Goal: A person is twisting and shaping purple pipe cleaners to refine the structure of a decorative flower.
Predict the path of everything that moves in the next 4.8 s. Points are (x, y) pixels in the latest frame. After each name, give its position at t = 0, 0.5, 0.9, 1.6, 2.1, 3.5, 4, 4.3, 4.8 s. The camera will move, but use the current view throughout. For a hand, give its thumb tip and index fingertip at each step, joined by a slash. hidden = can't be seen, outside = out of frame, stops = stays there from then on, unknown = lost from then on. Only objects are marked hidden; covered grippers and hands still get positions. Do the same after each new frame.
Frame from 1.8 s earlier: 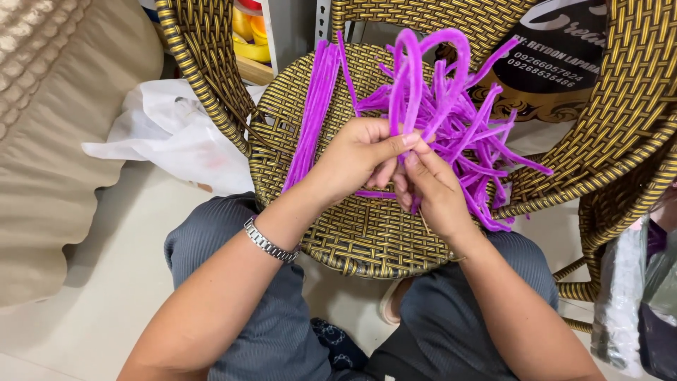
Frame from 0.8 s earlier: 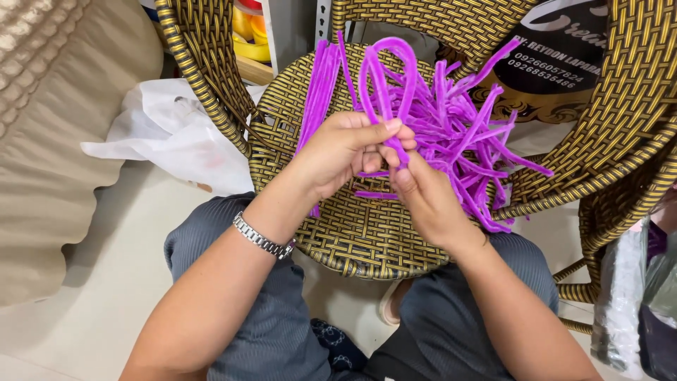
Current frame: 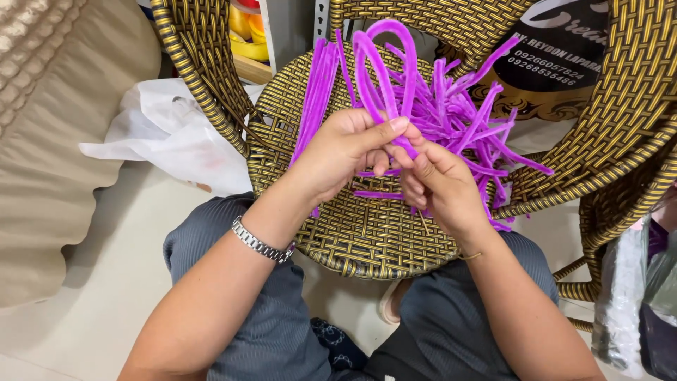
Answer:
looped purple pipe cleaner bundle: (389, 93) (404, 90) (425, 110) (396, 98) (382, 92) (397, 110) (375, 120) stops
left hand: (405, 120)/(417, 131) (411, 130)/(421, 137) (419, 152)/(426, 162) (410, 127)/(424, 136) (402, 115)/(413, 124) (378, 92)/(387, 101) (328, 64)/(333, 72) (352, 62)/(356, 87) (335, 55)/(331, 87)
right hand: (418, 150)/(398, 162) (427, 149)/(401, 135) (412, 159)/(404, 173) (421, 156)/(417, 176) (422, 151)/(400, 160) (405, 165)/(409, 189) (410, 177)/(416, 202) (402, 174)/(389, 183) (398, 170)/(406, 194)

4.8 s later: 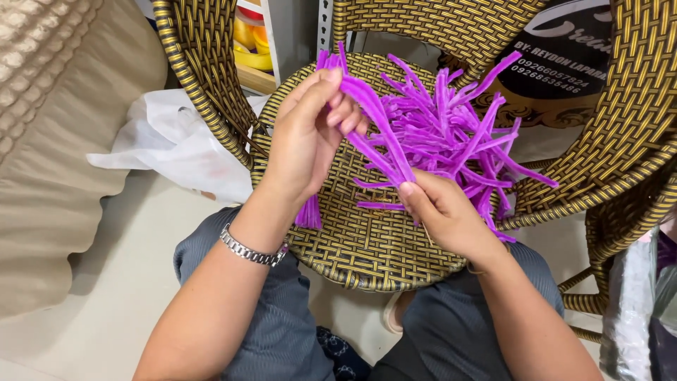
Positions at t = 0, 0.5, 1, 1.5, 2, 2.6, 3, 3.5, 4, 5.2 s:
looped purple pipe cleaner bundle: (378, 132) (372, 125) (363, 137) (377, 142) (419, 176) (415, 172) (417, 163) (408, 161) (407, 156) (404, 154)
left hand: (337, 76)/(332, 107) (338, 79)/(352, 90) (359, 88)/(368, 106) (387, 105)/(395, 120) (419, 169)/(436, 180) (421, 166)/(427, 179) (399, 185)/(419, 157) (429, 169)/(433, 156) (431, 162)/(432, 151) (431, 163)/(426, 146)
right hand: (401, 185)/(409, 209) (408, 182)/(416, 201) (379, 201)/(358, 211) (393, 198)/(398, 220) (423, 175)/(426, 203) (435, 168)/(414, 200) (421, 172)/(411, 180) (433, 163)/(437, 152) (444, 161)/(445, 154) (443, 164)/(449, 162)

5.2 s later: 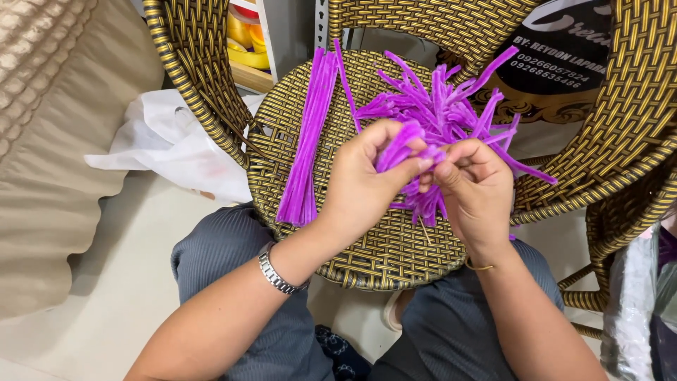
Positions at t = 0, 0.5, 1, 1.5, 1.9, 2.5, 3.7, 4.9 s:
looped purple pipe cleaner bundle: (399, 151) (398, 151) (398, 148) (391, 146) (394, 153) (399, 160) (437, 157) (440, 156)
left hand: (425, 161)/(421, 143) (426, 165)/(422, 146) (429, 168)/(417, 139) (419, 155)/(410, 138) (419, 161)/(411, 145) (414, 168)/(417, 153) (426, 140)/(451, 133) (439, 157)/(440, 158)
right hand: (439, 162)/(445, 160) (440, 159)/(439, 152) (442, 160)/(441, 153) (426, 168)/(432, 156) (417, 169)/(427, 155) (428, 165)/(434, 142) (476, 140)/(466, 138) (464, 154)/(457, 134)

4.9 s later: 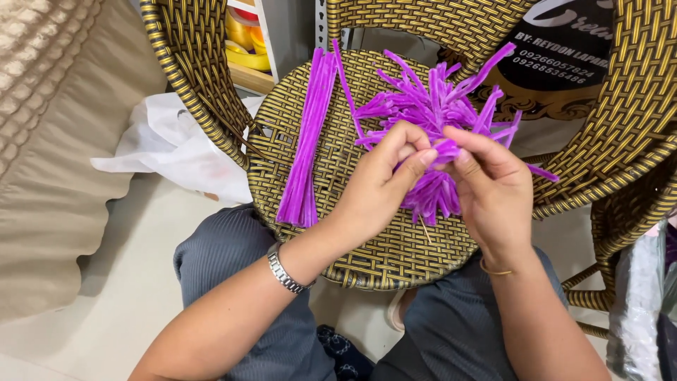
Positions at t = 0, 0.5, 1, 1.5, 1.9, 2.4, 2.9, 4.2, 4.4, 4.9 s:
looped purple pipe cleaner bundle: (436, 155) (433, 163) (443, 161) (460, 193) (418, 152) (430, 158) (413, 151) (337, 99) (331, 97) (351, 128)
single purple pipe cleaner: hidden hidden hidden hidden hidden hidden hidden (328, 162) (329, 184) (327, 186)
left hand: (433, 155)/(434, 156) (430, 164)/(430, 163) (454, 193)/(446, 134) (461, 214)/(480, 203) (434, 149)/(444, 141) (450, 162)/(456, 156) (412, 133)/(441, 146) (358, 99)/(352, 119) (350, 91)/(349, 118) (382, 128)/(363, 157)
right hand: (460, 151)/(453, 132) (447, 153)/(448, 140) (474, 141)/(468, 137) (451, 183)/(438, 154) (425, 181)/(401, 161) (425, 187)/(401, 203) (408, 173)/(398, 195) (318, 202)/(310, 202) (325, 194)/(312, 195) (351, 216)/(334, 214)

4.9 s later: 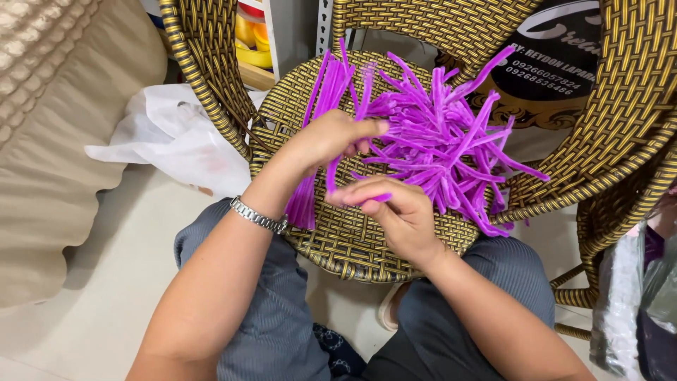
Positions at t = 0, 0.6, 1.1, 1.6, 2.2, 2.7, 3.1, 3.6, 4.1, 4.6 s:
looped purple pipe cleaner bundle: (358, 122) (346, 89) (395, 135) (400, 138) (402, 135) (407, 135) (401, 126) (406, 124) stops
single purple pipe cleaner: (334, 175) (387, 222) (403, 217) (403, 214) (402, 210) (398, 201) (425, 202) (433, 202) (431, 210) (426, 210)
left hand: (388, 123)/(368, 150) (354, 68)/(352, 115) (403, 104)/(396, 161) (407, 108)/(411, 163) (404, 106)/(413, 161) (410, 115)/(411, 163) (394, 105)/(402, 151) (400, 104)/(410, 150) (414, 116)/(409, 152) (410, 116)/(409, 150)
right hand: (361, 201)/(342, 200) (415, 169)/(392, 189) (415, 152)/(399, 155) (427, 153)/(437, 151) (431, 158)/(445, 162) (425, 154)/(433, 141) (417, 154)/(419, 149) (420, 155)/(420, 151) stops

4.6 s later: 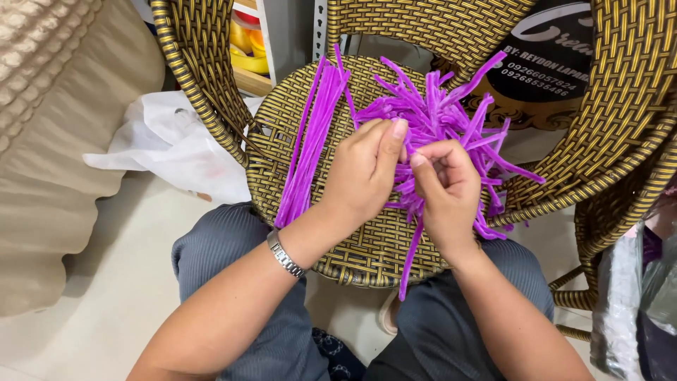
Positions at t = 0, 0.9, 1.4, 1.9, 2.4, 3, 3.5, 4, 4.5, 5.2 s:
looped purple pipe cleaner bundle: (398, 132) (331, 106) (358, 140) (394, 172) (368, 144) (317, 101) (315, 102) (340, 117) (399, 185) (372, 126)
single purple pipe cleaner: (420, 217) (442, 178) (366, 190) (395, 211) (395, 132) (345, 76) (348, 79) (379, 111) (442, 153) (429, 154)
left hand: (401, 124)/(402, 157) (340, 104)/(333, 119) (379, 144)/(351, 160) (415, 178)/(394, 199) (388, 151)/(368, 170) (339, 95)/(327, 129) (335, 97)/(319, 129) (369, 124)/(335, 146) (394, 170)/(400, 197) (385, 114)/(360, 156)
right hand: (416, 158)/(415, 154) (441, 161)/(423, 168) (469, 131)/(467, 120) (423, 154)/(422, 149) (525, 114)/(520, 109) (394, 184)/(387, 190) (419, 153)/(413, 147) (427, 155)/(423, 153) (497, 110)/(491, 129) (488, 175)/(496, 200)

